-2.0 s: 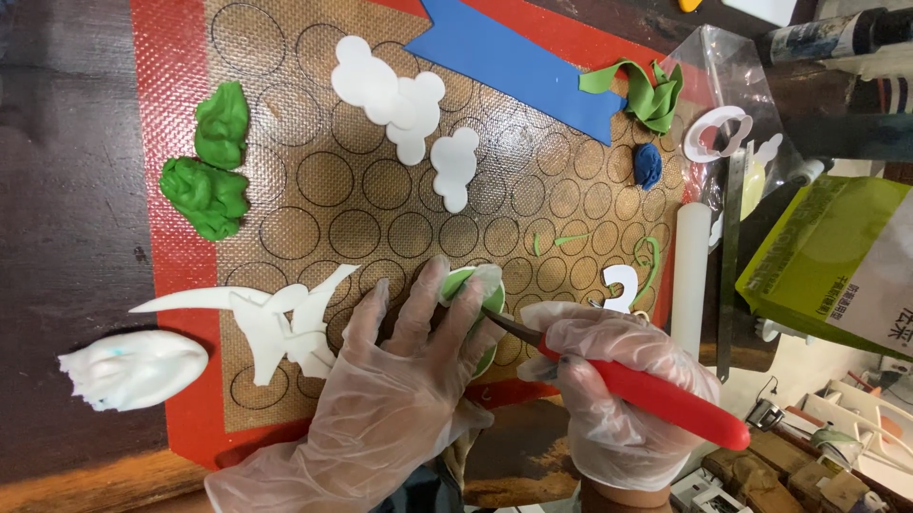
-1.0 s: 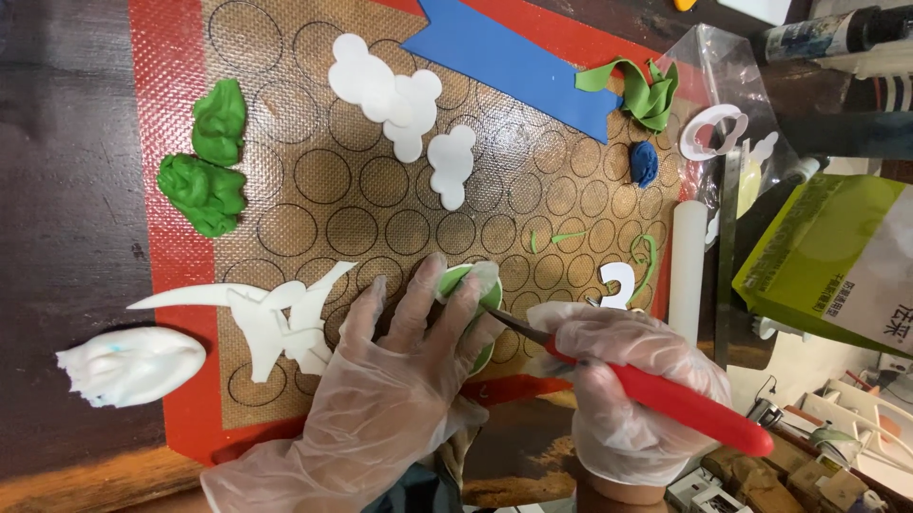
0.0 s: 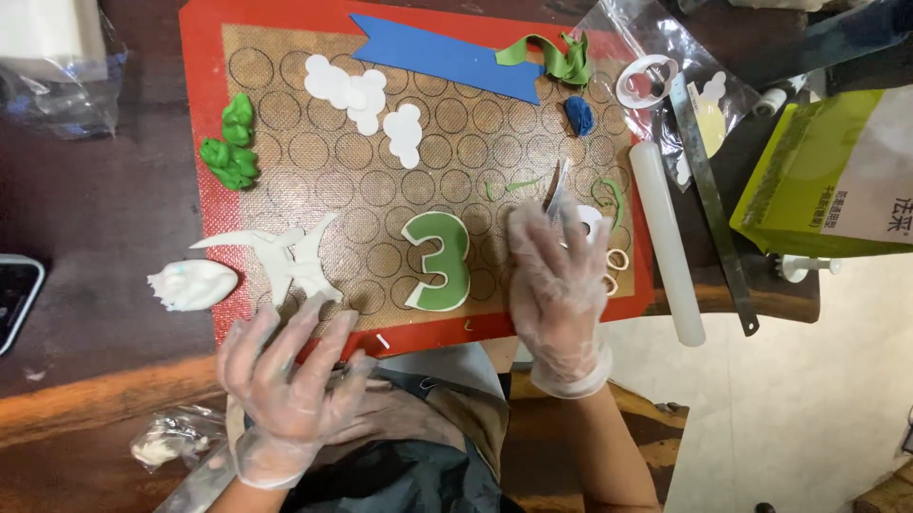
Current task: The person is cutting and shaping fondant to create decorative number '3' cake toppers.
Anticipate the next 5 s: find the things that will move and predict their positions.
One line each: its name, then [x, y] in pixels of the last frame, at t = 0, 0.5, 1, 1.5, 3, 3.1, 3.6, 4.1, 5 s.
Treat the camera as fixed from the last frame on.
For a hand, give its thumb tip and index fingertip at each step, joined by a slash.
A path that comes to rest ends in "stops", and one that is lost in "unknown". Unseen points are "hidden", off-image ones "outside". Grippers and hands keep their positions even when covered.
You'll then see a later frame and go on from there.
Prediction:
red-handled paring knife: [551, 207] [546, 242] [546, 242] [546, 242] [546, 242] [546, 242] [546, 242] [534, 247] [512, 261]
left hand: [368, 351]/[349, 314] [367, 359]/[353, 327] [368, 351]/[362, 318] [378, 344]/[370, 307] [378, 332]/[368, 303] [376, 331]/[369, 302] [382, 327]/[384, 310] [367, 343]/[376, 325] [420, 353]/[436, 321]
right hand: [522, 257]/[506, 215] [463, 286]/[462, 231] [447, 330]/[477, 271] [451, 336]/[474, 276] [454, 334]/[471, 278] [454, 335]/[470, 277] [499, 334]/[522, 282] [472, 340]/[491, 292] [489, 338]/[497, 333]

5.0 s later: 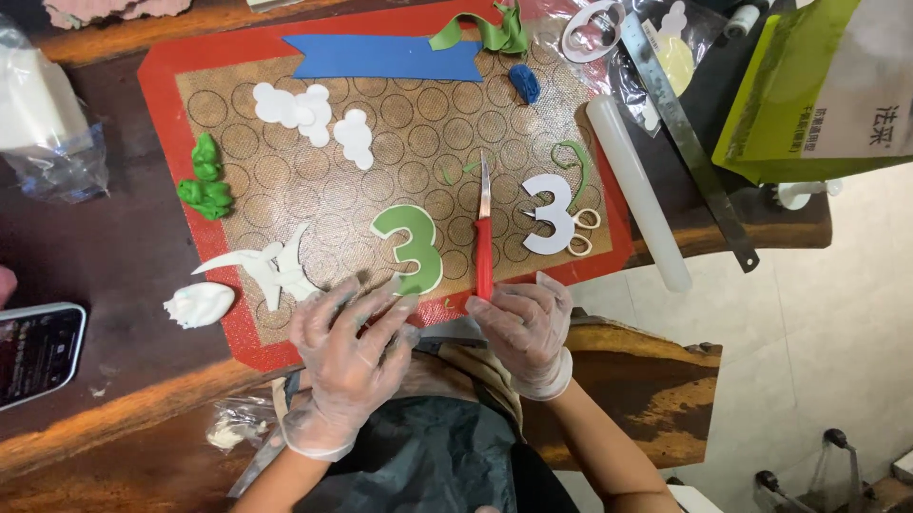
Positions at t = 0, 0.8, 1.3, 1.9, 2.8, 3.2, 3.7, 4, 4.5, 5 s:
left hand: [405, 325]/[409, 296] [400, 253]/[399, 202] [415, 258]/[413, 223] [409, 302]/[411, 282] [423, 298]/[417, 282] [414, 302]/[423, 286] [405, 314]/[407, 285] [397, 308]/[404, 284] [410, 308]/[427, 284] [410, 306]/[415, 278]
right hand: [476, 306]/[475, 301] [454, 327]/[467, 277] [457, 330]/[459, 284] [458, 325]/[455, 286] [456, 326]/[451, 287] [455, 329]/[453, 287] [452, 332]/[455, 285] [452, 335]/[454, 285] [457, 336]/[453, 296] [477, 346]/[479, 320]

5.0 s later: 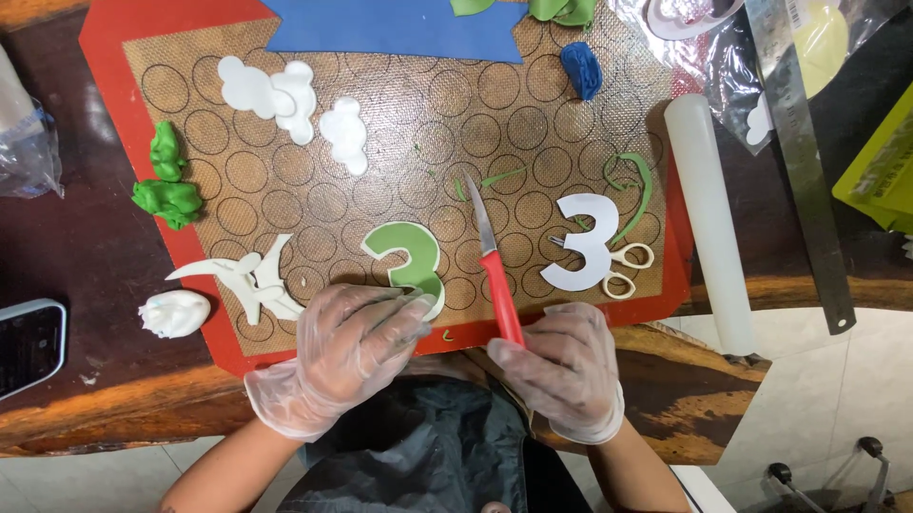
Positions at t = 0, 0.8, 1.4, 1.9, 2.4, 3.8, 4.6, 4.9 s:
red-handled paring knife: [494, 265] [492, 277] [746, 393] [732, 441] [717, 442] [499, 365] [472, 419] [467, 411]
green fondant number 3: [415, 268] [420, 283] [410, 278] [494, 305] [507, 316] stops
white paper number 3 template: [589, 242] [589, 242] [589, 242] [589, 242] [589, 242] [446, 285] [436, 287] [435, 286]
left hand: [422, 316]/[423, 298] [434, 323]/[436, 319] [465, 311]/[483, 304] [529, 364]/[545, 349] [464, 347]/[460, 341] [416, 284]/[434, 246] [416, 284]/[421, 241] [416, 281]/[421, 241]
right hand: [496, 365]/[499, 346] [517, 329]/[522, 291] [824, 471]/[816, 437] outside/[795, 472] [659, 383]/[683, 392] [464, 354]/[467, 332] [451, 391]/[447, 337] [447, 385]/[446, 332]

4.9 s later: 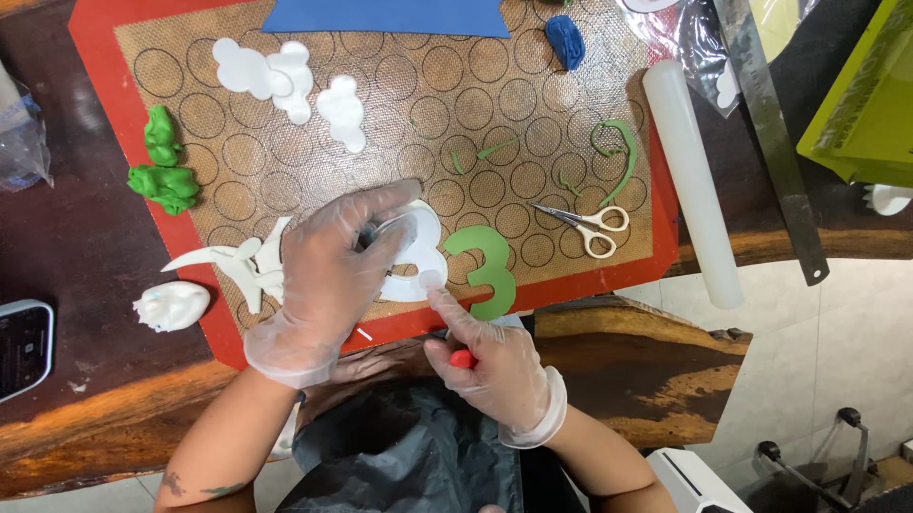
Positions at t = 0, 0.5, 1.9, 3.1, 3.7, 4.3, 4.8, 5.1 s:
red-handled paring knife: [458, 352] [454, 350] [507, 356] stops
white paper number 3 template: [421, 255] [418, 253] [485, 269] [487, 267] stops
left hand: [402, 234]/[405, 192] [402, 231]/[402, 189] [467, 251]/[472, 215] [463, 239]/[475, 214] [465, 242]/[476, 215] [469, 242]/[483, 218] [477, 246]/[492, 229] [476, 244]/[490, 223]
right hand: [437, 345]/[434, 289] [434, 344]/[431, 288] [488, 346]/[490, 297] [491, 333]/[495, 288] stops

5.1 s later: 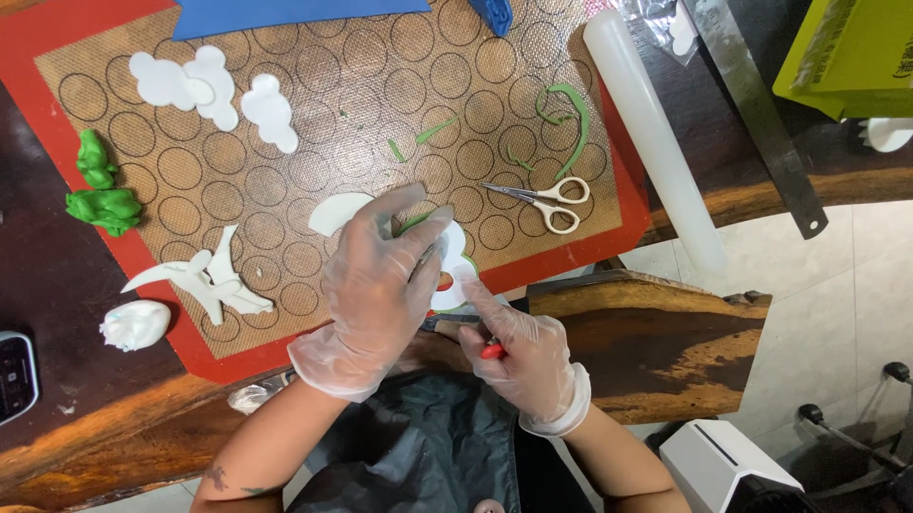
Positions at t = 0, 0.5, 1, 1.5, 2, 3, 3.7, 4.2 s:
red-handled paring knife: [488, 343] [491, 342] [606, 340] [572, 336] [557, 295] [492, 297] [470, 315] [475, 312]
white paper number 3 template: [454, 264] [438, 251] stops
left hand: [439, 238]/[449, 215] [468, 268]/[461, 240] [470, 273]/[458, 228] [469, 263]/[460, 229] [475, 273]/[467, 228] [479, 278]/[468, 234] [475, 276]/[469, 230] [477, 270]/[470, 226]
right hand: [471, 328]/[466, 279] [470, 331]/[469, 281] [684, 383]/[601, 332] [578, 363]/[570, 328] [530, 291]/[528, 297] [462, 302]/[462, 303] [439, 319]/[443, 319] [443, 317]/[444, 313]

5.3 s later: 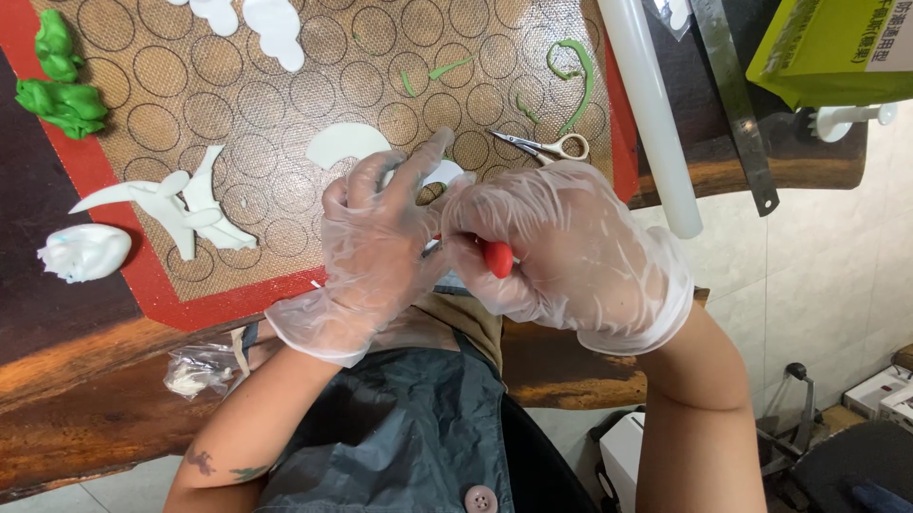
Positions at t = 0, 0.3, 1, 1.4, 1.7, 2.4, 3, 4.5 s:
red-handled paring knife: [488, 249] [489, 249] [484, 258] [492, 265] [520, 278] [558, 294] [574, 299] [579, 308]
left hand: [456, 236]/[460, 196] [457, 239]/[458, 199] [466, 230]/[469, 178] [462, 218]/[469, 181] [466, 224]/[466, 182] stops
right hand: [458, 254]/[464, 248] [456, 254]/[464, 248] [452, 257]/[454, 247] [463, 262]/[461, 257] [501, 282]/[485, 270] [544, 292]/[519, 274] [553, 315]/[530, 282] [558, 332]/[532, 295]

